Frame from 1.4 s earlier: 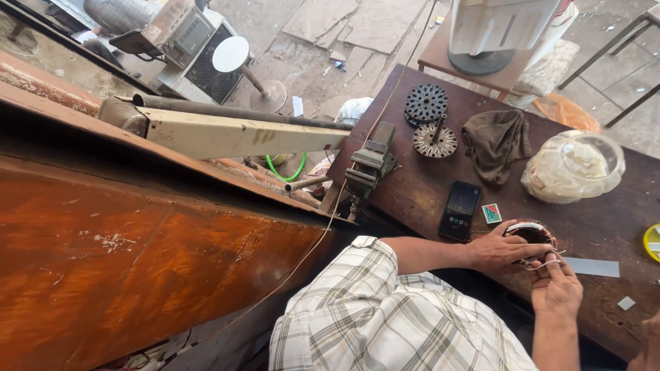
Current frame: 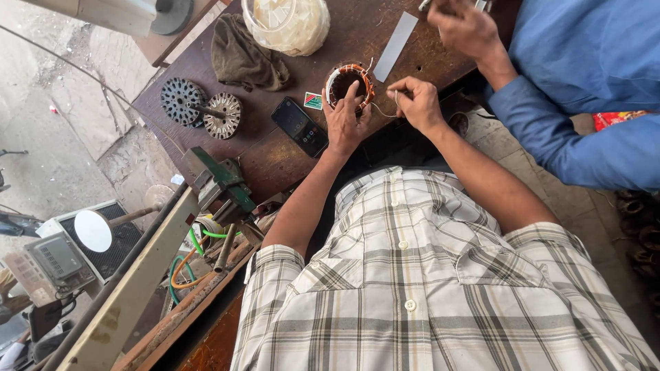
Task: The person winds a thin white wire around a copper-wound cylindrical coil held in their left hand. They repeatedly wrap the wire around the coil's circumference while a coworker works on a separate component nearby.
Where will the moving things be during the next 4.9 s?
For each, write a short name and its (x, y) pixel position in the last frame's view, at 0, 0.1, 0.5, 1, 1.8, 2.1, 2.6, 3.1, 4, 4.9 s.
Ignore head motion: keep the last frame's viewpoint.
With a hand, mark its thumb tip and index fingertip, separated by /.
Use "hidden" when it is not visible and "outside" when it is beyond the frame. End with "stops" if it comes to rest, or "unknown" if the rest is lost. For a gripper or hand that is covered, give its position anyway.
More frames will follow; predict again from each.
thin white wire: (386, 113) (387, 112) (381, 101) (386, 112) (369, 90) (376, 70) (390, 99) (377, 100) (385, 103) (386, 69)
left hand: (370, 102)/(356, 75) (371, 101)/(352, 72) (374, 101)/(366, 73) (369, 102)/(350, 73) (375, 97)/(357, 67) (374, 98)/(362, 67) (381, 105)/(370, 89) (376, 102)/(369, 92) (380, 105)/(373, 99) (381, 94)/(365, 71)
right hand: (389, 91)/(389, 90) (389, 83)/(388, 80) (375, 78)/(376, 77) (399, 92)/(401, 92) (369, 85)/(369, 79) (391, 53)/(389, 55) (394, 77)/(394, 77) (383, 99)/(386, 99) (389, 103)/(401, 107) (388, 51)/(389, 46)

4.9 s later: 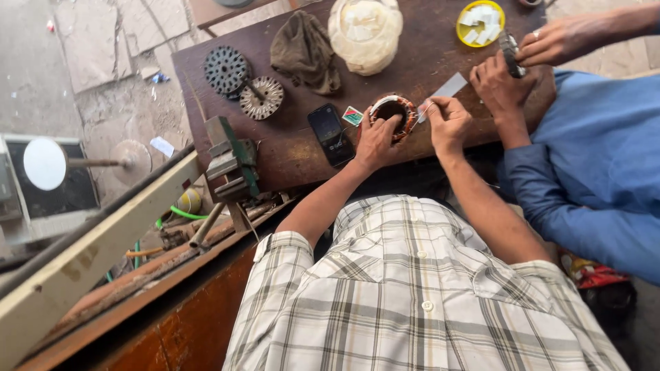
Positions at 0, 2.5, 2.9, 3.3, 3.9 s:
thin white wire: (421, 114) hidden (409, 142) stops
left hand: (409, 133)/(404, 109) (407, 134)/(408, 106) (398, 146)/(400, 123) (397, 146)/(402, 139) (400, 142)/(405, 135)
right hand: (428, 100)/(430, 97) (428, 120)/(443, 104) (418, 139)/(414, 138) (410, 138)/(415, 144) (411, 140)/(412, 136)

